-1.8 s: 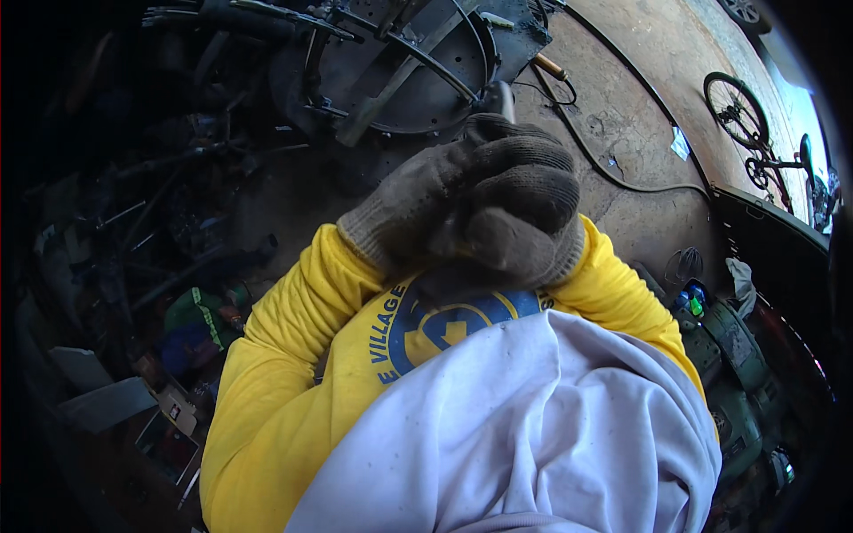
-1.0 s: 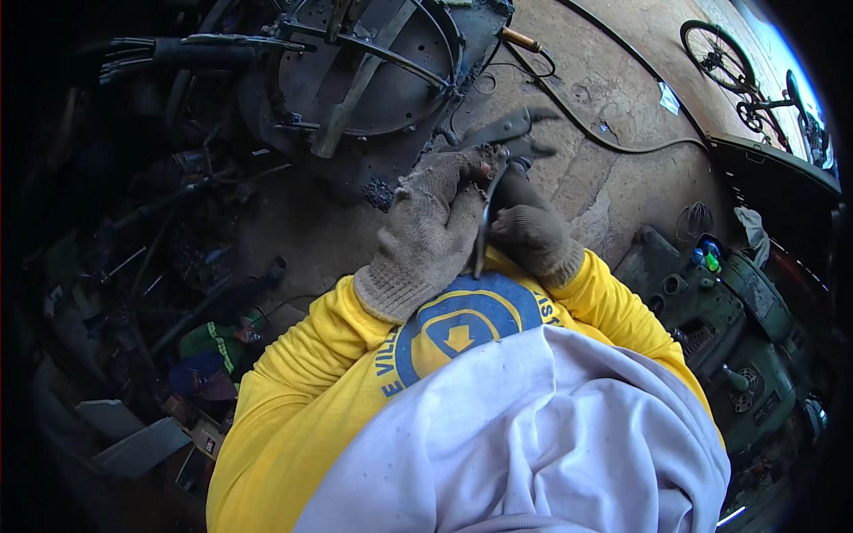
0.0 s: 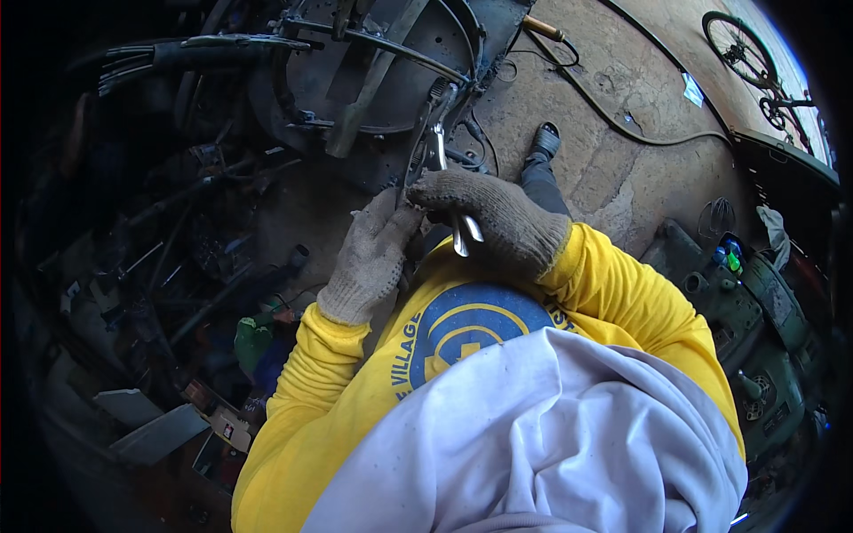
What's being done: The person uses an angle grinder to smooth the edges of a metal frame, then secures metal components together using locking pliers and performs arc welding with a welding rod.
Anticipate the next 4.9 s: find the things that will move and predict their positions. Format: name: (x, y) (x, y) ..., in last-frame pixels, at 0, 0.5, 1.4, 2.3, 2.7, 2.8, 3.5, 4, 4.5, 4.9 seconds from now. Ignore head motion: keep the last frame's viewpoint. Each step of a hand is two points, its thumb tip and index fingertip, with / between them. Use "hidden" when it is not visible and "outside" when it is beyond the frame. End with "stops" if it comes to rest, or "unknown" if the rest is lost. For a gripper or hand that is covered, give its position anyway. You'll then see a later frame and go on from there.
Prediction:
metal locking pliers: (429, 144) (431, 128) (438, 117) (431, 121) (425, 121) (425, 122) (421, 121) stops
left hand: (409, 208)/(424, 205) (420, 182)/(436, 183) (434, 188)/(449, 187) (480, 235)/(388, 140) (474, 214)/(378, 129) (471, 219)/(380, 131) (443, 221)/(380, 126) (439, 219)/(384, 126) (434, 222)/(371, 130) (430, 218)/(372, 129)
right hand: (448, 238)/(407, 195) (445, 199)/(406, 161) (444, 196)/(420, 152) (411, 166)/(392, 143) (407, 156)/(379, 135) (410, 153)/(384, 135) (396, 146)/(375, 133) (400, 146)/(384, 137) (384, 131)/(365, 128) (379, 129)/(379, 132)

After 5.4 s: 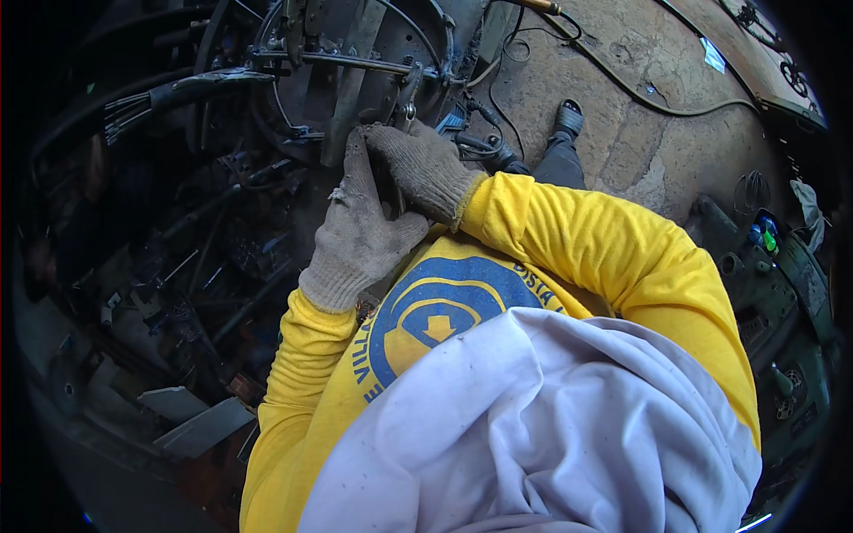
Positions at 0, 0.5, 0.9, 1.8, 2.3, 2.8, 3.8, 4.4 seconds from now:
left hand: (419, 220)/(358, 138) (418, 213)/(363, 137) (410, 192)/(368, 132) (362, 146)/(332, 114) (365, 73)/(363, 45) (381, 82)/(368, 58) (389, 77)/(373, 56) (398, 72)/(378, 64)
right hand: (366, 132)/(372, 136) (368, 131)/(367, 135) (365, 128)/(382, 145) (587, 117)/(571, 115) (597, 132)/(589, 132) (597, 133)/(590, 134) (609, 134)/(608, 134) outside

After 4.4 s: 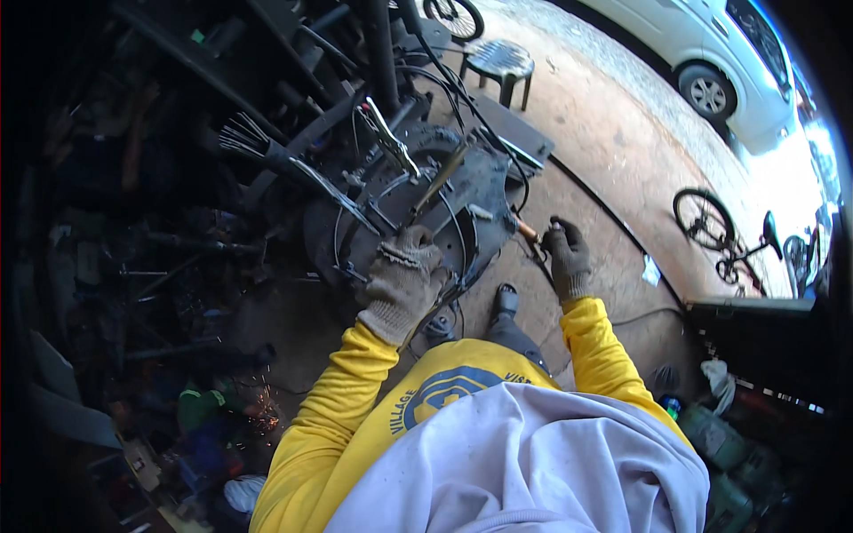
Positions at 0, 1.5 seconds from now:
right hand: (551, 226)/(546, 220) (673, 147)/(657, 143)

